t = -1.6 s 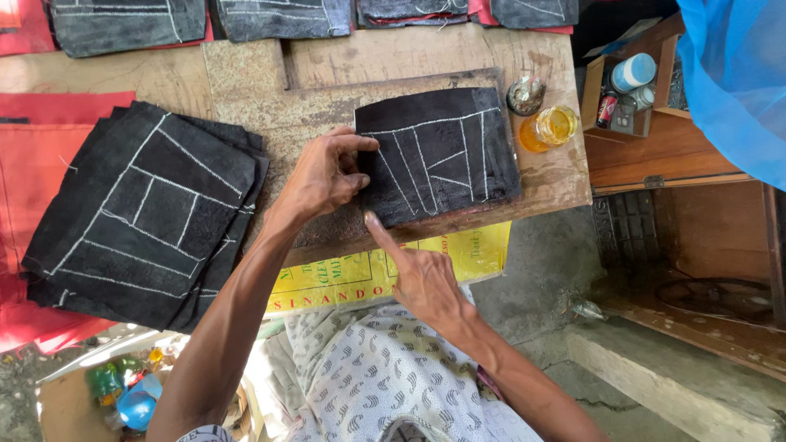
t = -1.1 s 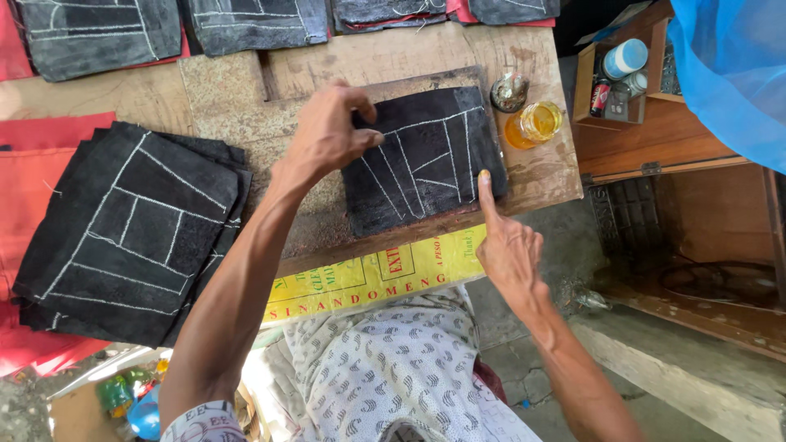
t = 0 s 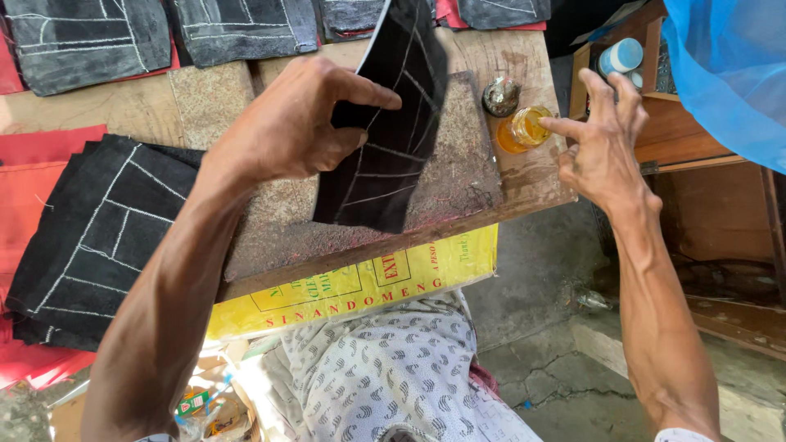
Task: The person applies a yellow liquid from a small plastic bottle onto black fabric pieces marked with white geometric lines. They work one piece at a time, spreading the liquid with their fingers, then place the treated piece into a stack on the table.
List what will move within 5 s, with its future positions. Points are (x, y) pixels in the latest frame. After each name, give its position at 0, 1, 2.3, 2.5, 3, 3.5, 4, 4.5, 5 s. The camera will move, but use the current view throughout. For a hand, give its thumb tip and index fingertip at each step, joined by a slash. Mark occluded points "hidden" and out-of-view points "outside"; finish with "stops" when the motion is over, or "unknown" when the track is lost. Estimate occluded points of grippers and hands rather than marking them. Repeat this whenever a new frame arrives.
black fabric piece with white stitched lines: (388, 117) (424, 131) (422, 134) (417, 136) (418, 136) (418, 135) (416, 141) stops
left hand: (356, 136)/(399, 98) (399, 186)/(395, 121) (379, 180)/(383, 130) (379, 178)/(383, 126) (377, 179)/(383, 126) (378, 180)/(383, 129) (380, 182)/(381, 136) stops
right hand: (577, 159)/(550, 131) (474, 260)/(477, 199) (425, 253)/(410, 202) (461, 239)/(461, 181) (498, 199)/(483, 217) (577, 142)/(549, 143) (444, 277)/(452, 210) (430, 267)/(427, 210) (430, 267)/(400, 212)

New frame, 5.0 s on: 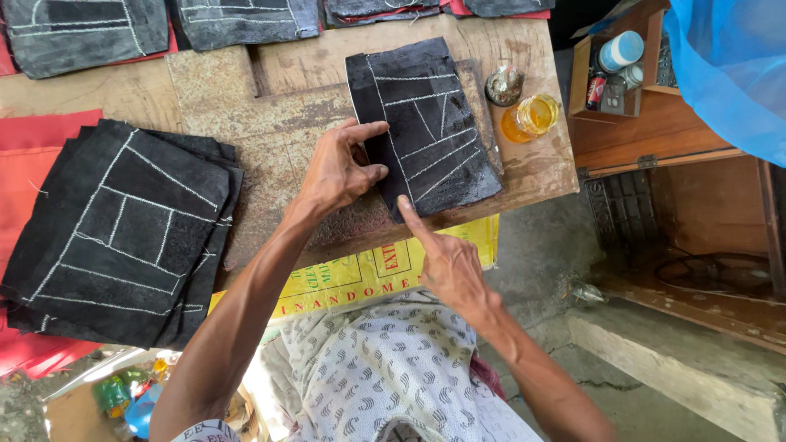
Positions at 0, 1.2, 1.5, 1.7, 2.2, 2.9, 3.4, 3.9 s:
left hand: (382, 171)/(386, 124) (384, 171)/(389, 121) (388, 157)/(389, 113) (387, 156)/(385, 116) (383, 157)/(378, 109) (385, 154)/(382, 103) (379, 95)/(337, 46) (396, 104)/(418, 58)
right hand: (433, 256)/(404, 200) (496, 231)/(479, 184) (500, 237)/(476, 188) (515, 223)/(498, 183) (521, 213)/(496, 168) (508, 230)/(485, 190) (537, 174)/(520, 131) (565, 156)/(542, 127)

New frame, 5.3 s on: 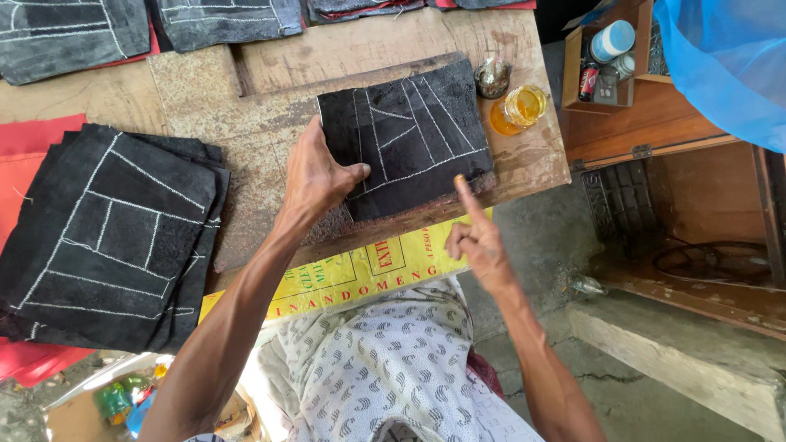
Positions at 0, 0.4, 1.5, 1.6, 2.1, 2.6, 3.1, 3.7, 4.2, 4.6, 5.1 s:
black fabric piece with white stitched lines: (407, 139) (406, 144) (406, 142) (408, 146) (407, 146) (408, 145) (408, 144) (406, 147) (425, 138) outside outside
left hand: (366, 170)/(339, 127) (369, 169)/(323, 119) (360, 168)/(318, 129) (362, 168)/(319, 126) (358, 169)/(318, 131) (358, 170)/(317, 133) (357, 171)/(317, 133) (356, 173)/(317, 133) (354, 184)/(349, 154) outside outside
right hand: (461, 246)/(462, 182) (436, 252)/(432, 190) (550, 148)/(532, 126) (562, 135)/(540, 118) (485, 221)/(477, 160) (392, 266)/(363, 208) (401, 260)/(366, 218) (470, 250)/(468, 188) (509, 216)/(493, 174) (470, 201)/(463, 156) (457, 176)/(449, 149)

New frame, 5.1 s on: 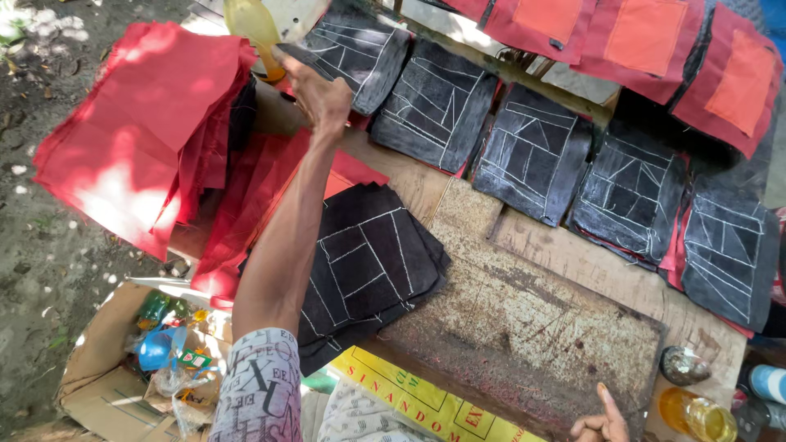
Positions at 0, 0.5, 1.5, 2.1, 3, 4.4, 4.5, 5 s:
black fabric piece with white stitched lines: (356, 264) (356, 264) (466, 296) (502, 318) (556, 347) (590, 329) stops
left hand: (331, 78)/(278, 48) (358, 102)/(346, 73) (545, 317)/(561, 278) (438, 347)/(434, 354) (545, 359)/(570, 340) (555, 347)/(591, 314) stops
right hand: (591, 399)/(594, 369) (593, 421)/(600, 383) (606, 412)/(644, 365) (555, 396)/(616, 361) outside/(690, 414) outside/(575, 400) (518, 434)/(543, 387) outside/(595, 405)

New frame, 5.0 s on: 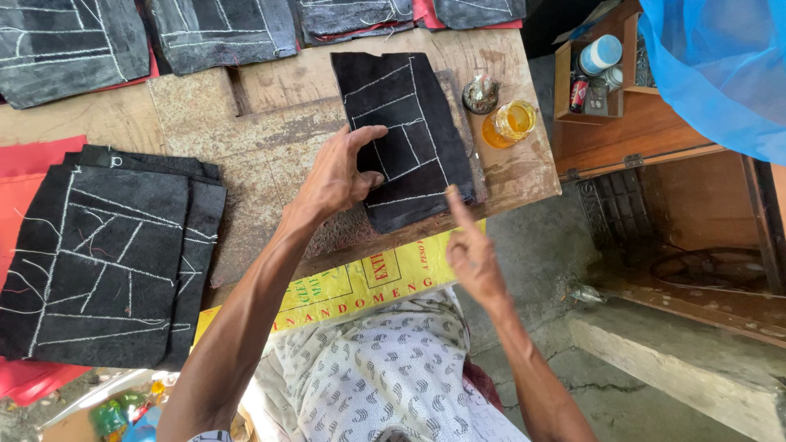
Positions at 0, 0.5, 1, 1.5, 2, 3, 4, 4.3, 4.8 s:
black fabric piece with white stitched lines: (403, 140) (400, 140) (399, 139) (402, 138) (396, 137) (398, 140) (397, 140) (396, 147) (368, 150)
left hand: (378, 183)/(381, 128) (375, 183)/(378, 129) (371, 183)/(374, 129) (373, 182)/(378, 129) (371, 182)/(376, 127) (370, 182)/(376, 127) (364, 114)/(361, 88) (344, 113)/(351, 72) (318, 200)/(310, 139)
right hand: (452, 248)/(448, 192) (432, 251)/(424, 194) (426, 256)/(412, 209) (413, 265)/(375, 216) (478, 234)/(470, 177) (487, 228)/(484, 179) (427, 246)/(402, 229) (435, 255)/(405, 225) (540, 153)/(511, 127)

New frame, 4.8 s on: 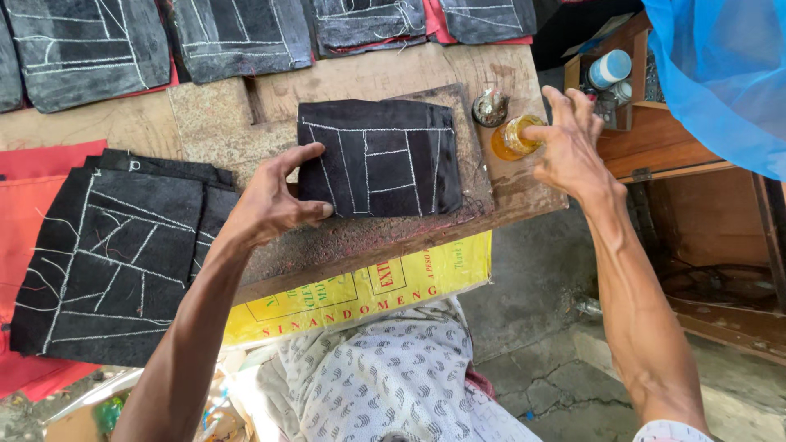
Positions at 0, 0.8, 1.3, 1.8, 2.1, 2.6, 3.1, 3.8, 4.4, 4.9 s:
black fabric piece with white stitched lines: (379, 158) (412, 172) stops
left hand: (329, 205)/(324, 145) (361, 213)/(363, 152) (354, 205)/(352, 152) (348, 202)/(352, 154) stops
right hand: (549, 166)/(521, 140) (480, 259)/(482, 195) (438, 271)/(437, 211) (481, 249)/(482, 191) (414, 266)/(410, 219) (373, 301)/(353, 243) (477, 244)/(469, 188) (464, 243)/(458, 182) (398, 282)/(358, 251) (391, 284)/(352, 237)

